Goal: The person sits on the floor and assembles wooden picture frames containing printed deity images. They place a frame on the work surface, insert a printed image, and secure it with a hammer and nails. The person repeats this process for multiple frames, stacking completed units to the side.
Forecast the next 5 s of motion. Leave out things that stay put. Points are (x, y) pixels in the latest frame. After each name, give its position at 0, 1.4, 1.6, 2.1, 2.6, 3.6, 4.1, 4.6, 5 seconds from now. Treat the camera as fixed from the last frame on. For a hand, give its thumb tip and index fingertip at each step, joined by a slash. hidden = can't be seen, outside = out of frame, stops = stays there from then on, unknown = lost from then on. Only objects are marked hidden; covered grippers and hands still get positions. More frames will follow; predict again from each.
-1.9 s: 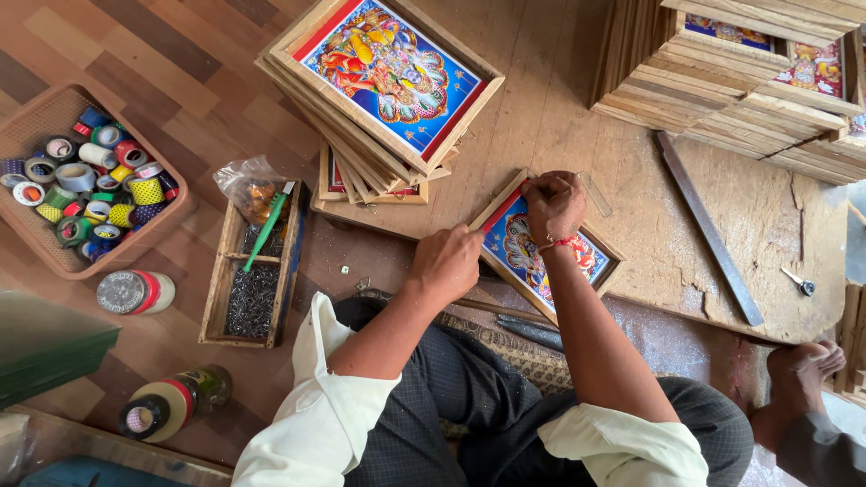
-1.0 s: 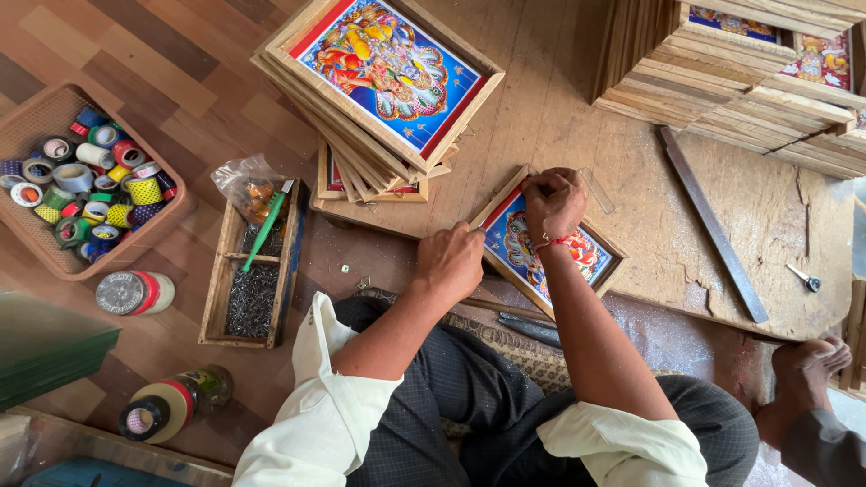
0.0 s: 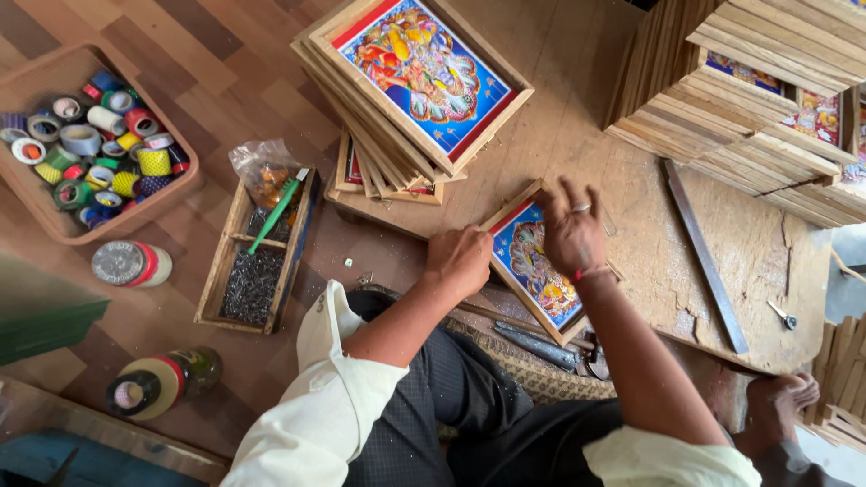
small red tape roll: hidden (481, 235) (482, 235) (477, 238) (479, 233) (483, 222) (490, 220) (521, 246) (521, 242)
left hand: (476, 256)/(477, 255) (466, 239)/(476, 231) (466, 240)/(475, 234) (463, 242)/(474, 237) (465, 246)/(477, 239) (483, 229)/(487, 195) (499, 224)/(494, 180) (521, 250)/(542, 206) (520, 247)/(540, 202)
right hand: (545, 213)/(529, 198) (502, 258)/(500, 245) (503, 258)/(499, 245) (553, 235)/(551, 228) (504, 255)/(487, 235) (567, 221)/(557, 208) (538, 320)/(554, 326) (563, 244)/(540, 248) (551, 240)/(542, 239)

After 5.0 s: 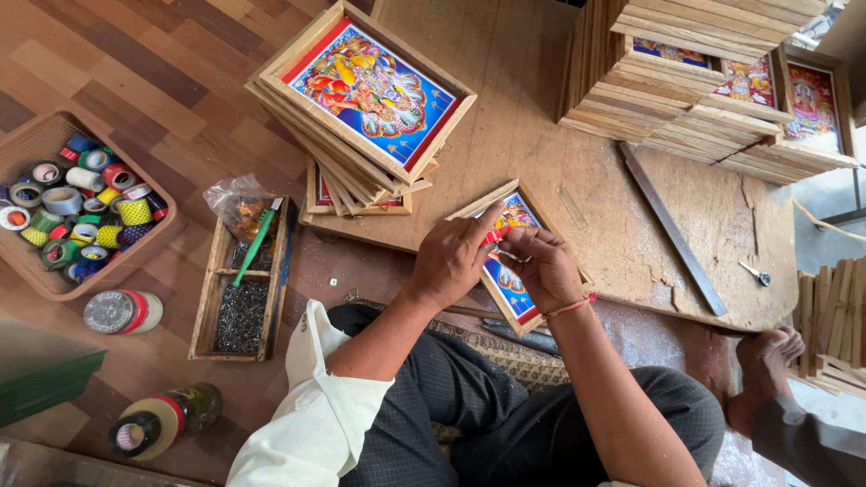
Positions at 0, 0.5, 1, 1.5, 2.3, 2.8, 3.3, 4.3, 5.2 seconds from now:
small red tape roll: (490, 238) (459, 225) hidden hidden hidden hidden hidden hidden hidden
left hand: (489, 243)/(498, 197) (446, 229)/(466, 219) (443, 239)/(460, 226) (444, 245)/(447, 240) (453, 247)/(453, 240) (453, 254)/(457, 246) (444, 245)/(449, 241) (442, 245)/(451, 240) (443, 243)/(458, 227)
right hand: (520, 232)/(511, 233) (518, 191)/(520, 188) (516, 192)/(521, 193) (518, 189)/(540, 180) (525, 197)/(515, 183) (575, 210)/(581, 203) (501, 247)/(499, 243) (562, 214)/(567, 200) (506, 230)/(522, 210)

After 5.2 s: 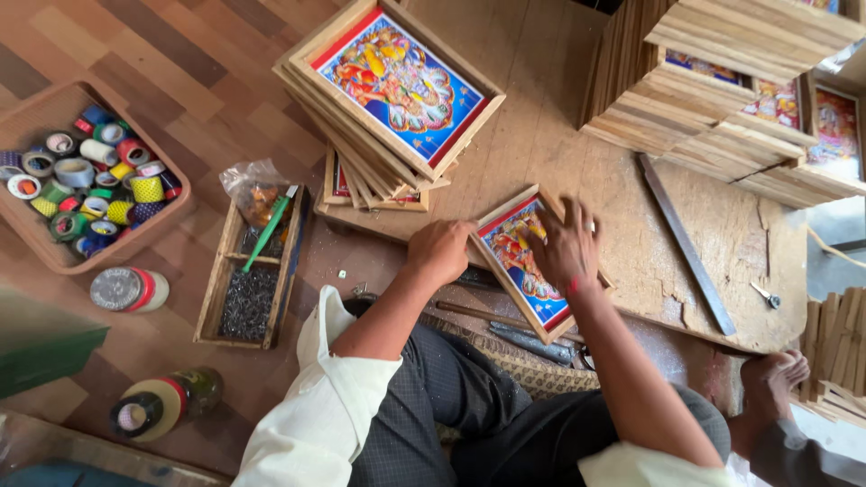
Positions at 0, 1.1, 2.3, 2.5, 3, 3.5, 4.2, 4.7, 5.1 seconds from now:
wooden frame with blue deity print: (539, 262) outside outside stops
wooden frame with blue deity print: (396, 82) (396, 82) (570, 265) (607, 236) (550, 265) stops
small red tape roll: hidden hidden (464, 239) (462, 233) (498, 248) (507, 257) (489, 245) hidden hidden
left hand: (456, 243)/(472, 228) (487, 250)/(490, 241) (468, 240)/(465, 209) (470, 236)/(460, 198) (507, 249)/(505, 210) (513, 260)/(524, 223) (493, 241)/(502, 225) (467, 244)/(485, 236) (472, 244)/(476, 244)
right hand: (520, 234)/(537, 216) (724, 34)/outside (624, 248)/(613, 243) (613, 242)/(610, 224) (532, 257)/(523, 252) (549, 251)/(524, 252) (547, 214)/(545, 209) (544, 198)/(547, 198) (540, 201)/(545, 202)

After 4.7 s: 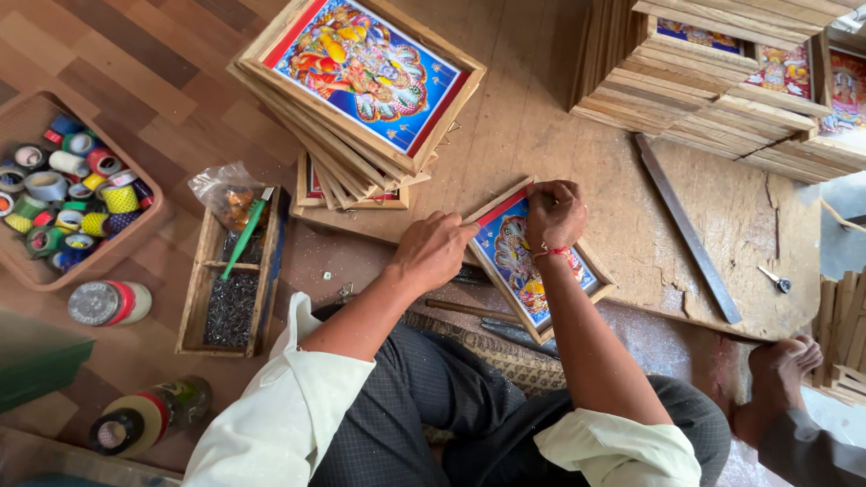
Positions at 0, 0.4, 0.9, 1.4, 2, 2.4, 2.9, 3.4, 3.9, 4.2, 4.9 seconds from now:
left hand: (453, 238)/(472, 229) (460, 237)/(464, 236) (463, 243)/(461, 242) (465, 248)/(461, 245) (469, 247)/(468, 244) (462, 243)/(468, 236) (453, 236)/(458, 231) (451, 240)/(457, 231) (449, 240)/(456, 235) stops
right hand: (533, 186)/(537, 185) (530, 188)/(535, 189) (530, 191)/(534, 190) (533, 186)/(554, 176) (541, 198)/(534, 186) (584, 200)/(587, 197) (577, 199)/(577, 196) (488, 244)/(482, 233) (500, 241)/(492, 232) (578, 197)/(585, 183) (519, 207)/(510, 199)

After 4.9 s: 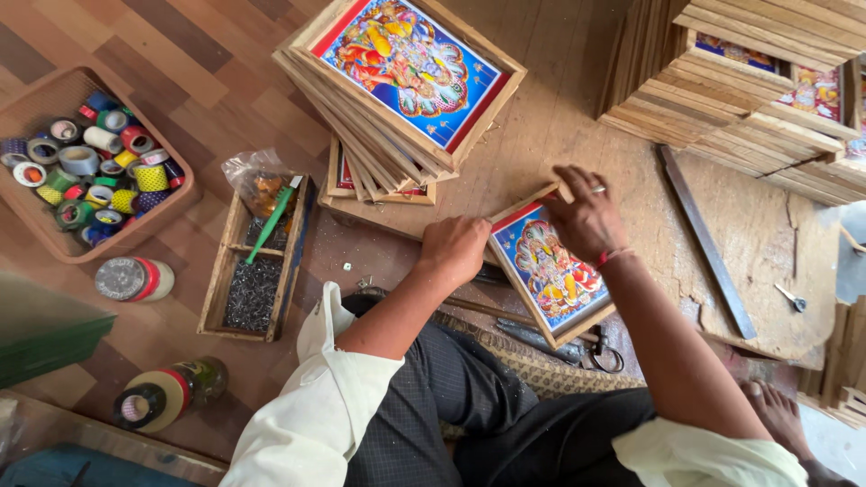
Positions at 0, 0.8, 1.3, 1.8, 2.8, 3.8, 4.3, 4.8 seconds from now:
wooden frame with blue deity print: (555, 264) (523, 255) (533, 263) (533, 263) (525, 260) (538, 256) stops
small red tape roll: hidden (499, 217) (522, 240) (500, 233) hidden hidden hidden hidden
left hand: (473, 240)/(479, 239) (504, 222)/(504, 179) (526, 244)/(541, 202) (499, 244)/(502, 209) (453, 273)/(452, 256) (466, 251)/(470, 239) (463, 244)/(466, 232) (459, 245)/(464, 236)
right hand: (543, 211)/(533, 204) (553, 316)/(566, 309) (563, 254)/(546, 250) (531, 217)/(530, 213) (510, 195)/(512, 192) (540, 198)/(532, 184) (604, 201)/(608, 200) (492, 245)/(485, 235)

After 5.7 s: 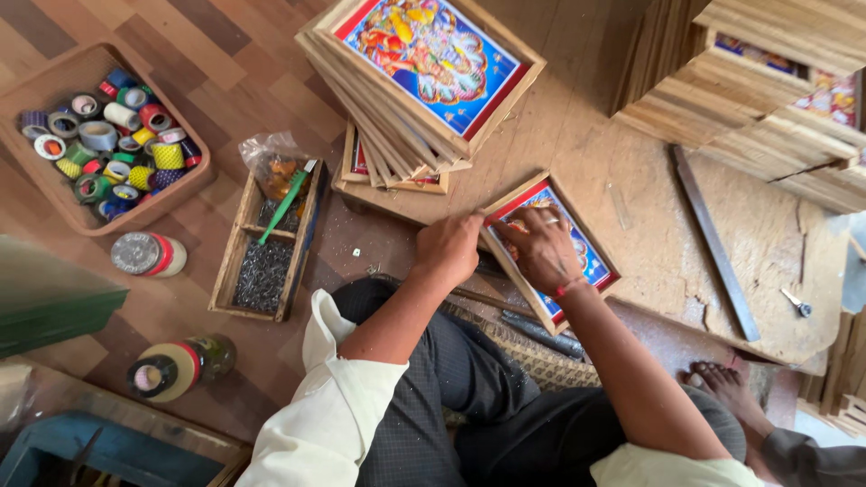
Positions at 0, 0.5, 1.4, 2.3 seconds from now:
wooden frame with blue deity print: (549, 252) (550, 247) outside outside
left hand: (466, 238)/(478, 219) (468, 234)/(483, 210) (487, 205)/(483, 195) (484, 212)/(476, 183)
right hand: (525, 237)/(504, 223) (556, 212)/(559, 184) (447, 114)/(442, 84) outside

